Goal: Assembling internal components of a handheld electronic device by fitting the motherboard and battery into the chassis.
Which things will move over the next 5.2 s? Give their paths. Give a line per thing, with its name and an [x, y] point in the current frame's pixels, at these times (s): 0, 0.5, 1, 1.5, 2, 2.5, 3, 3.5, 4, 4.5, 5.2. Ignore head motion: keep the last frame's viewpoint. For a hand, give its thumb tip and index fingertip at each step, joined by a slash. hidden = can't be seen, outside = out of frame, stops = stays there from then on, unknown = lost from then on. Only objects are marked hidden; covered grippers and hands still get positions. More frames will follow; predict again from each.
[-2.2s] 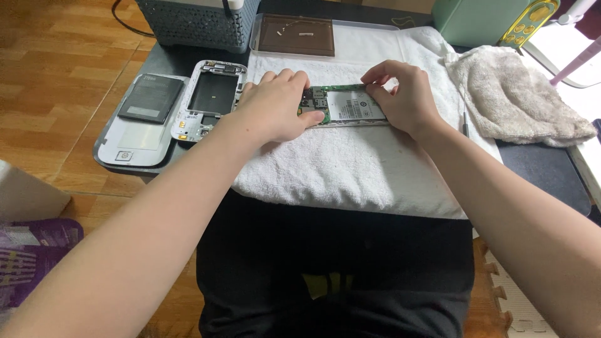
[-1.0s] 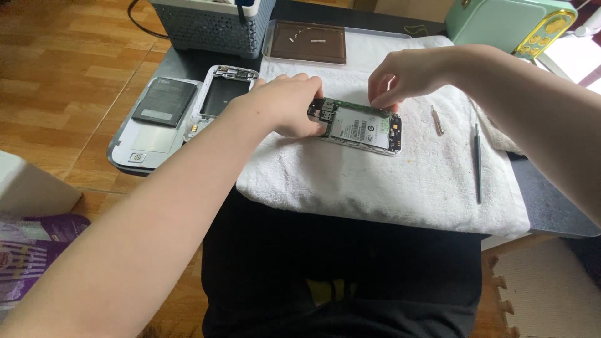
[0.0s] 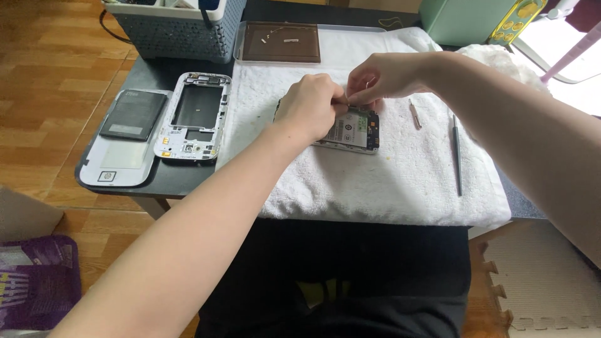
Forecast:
left hand: [335, 107]/[343, 116] [338, 105]/[341, 116] [339, 106]/[347, 108] [340, 111]/[350, 111] [340, 107]/[347, 111] [342, 107]/[346, 108] [344, 106]/[347, 106] [344, 105]/[347, 105] [344, 103]/[347, 103] [344, 102]/[347, 101] [342, 98]/[347, 96]
right hand: [350, 103]/[356, 109] [355, 105]/[356, 108] [354, 103]/[356, 109] [354, 108]/[356, 113] [353, 107]/[353, 112] [383, 115]/[360, 107] [359, 120]/[358, 106] [360, 116]/[359, 105] [356, 116]/[352, 103] [350, 114]/[349, 106] [349, 112]/[350, 109]

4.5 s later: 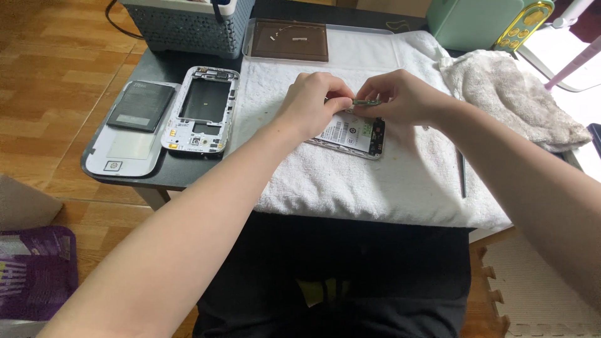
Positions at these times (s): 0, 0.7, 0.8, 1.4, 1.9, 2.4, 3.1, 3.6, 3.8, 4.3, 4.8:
green motherboard: [355, 101] [354, 99] [354, 100] [355, 108] [307, 128] [310, 115] [310, 116] [310, 116] [311, 116] [316, 114] [308, 116]
left hand: [351, 102]/[354, 102] [349, 98]/[354, 96] [350, 100]/[353, 99] [341, 104]/[350, 112] [344, 119]/[357, 115] [350, 120]/[352, 112] [303, 113]/[310, 102] [303, 115]/[311, 124] [301, 116]/[302, 128] [331, 153]/[316, 99] [342, 149]/[313, 98]
right hand: [357, 115]/[356, 106] [355, 112]/[356, 110] [355, 113]/[356, 109] [360, 109]/[362, 114] [360, 108]/[363, 115] [362, 107]/[357, 112] [365, 104]/[364, 107] [367, 103]/[363, 108] [368, 104]/[365, 109] [363, 109]/[364, 108] [368, 115]/[367, 108]

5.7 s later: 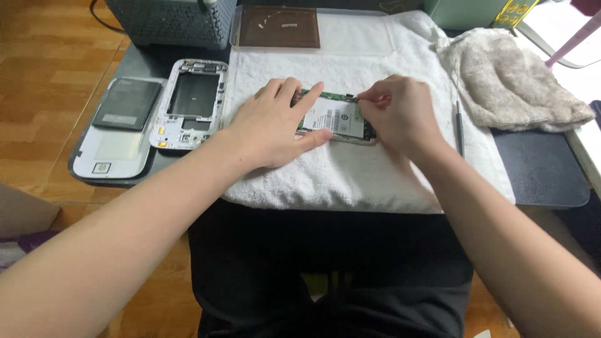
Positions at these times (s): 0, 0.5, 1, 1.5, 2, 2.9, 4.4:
green motherboard: [302, 100] [311, 99] [311, 99] [311, 98] [335, 100] [284, 96] [281, 102]
left hand: [333, 134]/[315, 90] [336, 134]/[321, 95] [346, 130]/[332, 95] [344, 132]/[326, 92] [362, 133]/[330, 102] [365, 137]/[334, 91] [349, 105]/[348, 92]
right hand: [363, 105]/[360, 99] [364, 109]/[357, 100] [363, 111]/[353, 99] [364, 112]/[349, 98] [362, 113]/[352, 91] [351, 96]/[352, 99] [345, 91]/[352, 96]

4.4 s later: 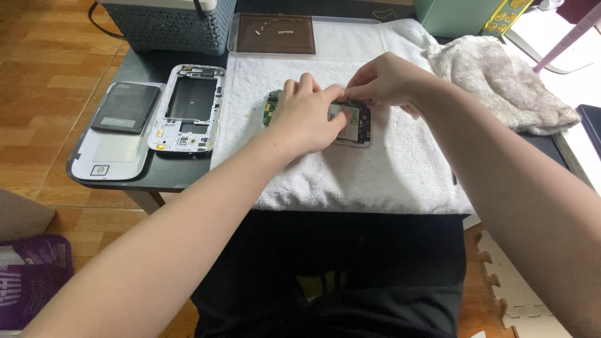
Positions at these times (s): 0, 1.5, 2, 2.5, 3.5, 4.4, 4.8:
left hand: [345, 110]/[344, 97] [343, 113]/[342, 100] [339, 116]/[332, 101] [345, 113]/[329, 96] [339, 110]/[329, 96] [341, 113]/[326, 105] [342, 113]/[327, 106]

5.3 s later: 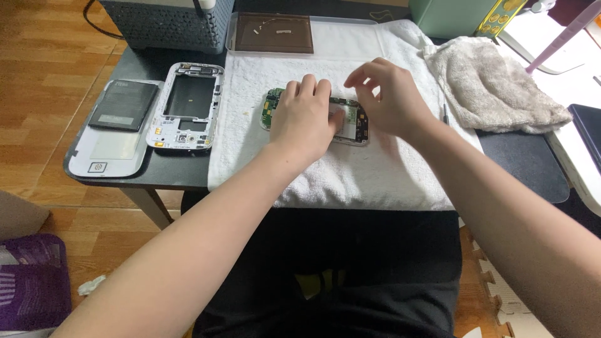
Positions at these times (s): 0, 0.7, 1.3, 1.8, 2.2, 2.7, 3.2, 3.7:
left hand: [340, 110]/[325, 95] [262, 64]/[289, 38] [267, 95]/[284, 89] [267, 97]/[277, 90] [267, 96]/[277, 86] [256, 100]/[273, 98] [242, 101]/[268, 96] [267, 104]/[273, 80]
right hand: [361, 86]/[347, 89] [350, 92]/[337, 97] [293, 93]/[284, 91] [294, 95]/[282, 94] [293, 94]/[283, 94] [295, 97]/[286, 88] [293, 96]/[287, 77] [317, 145]/[314, 83]

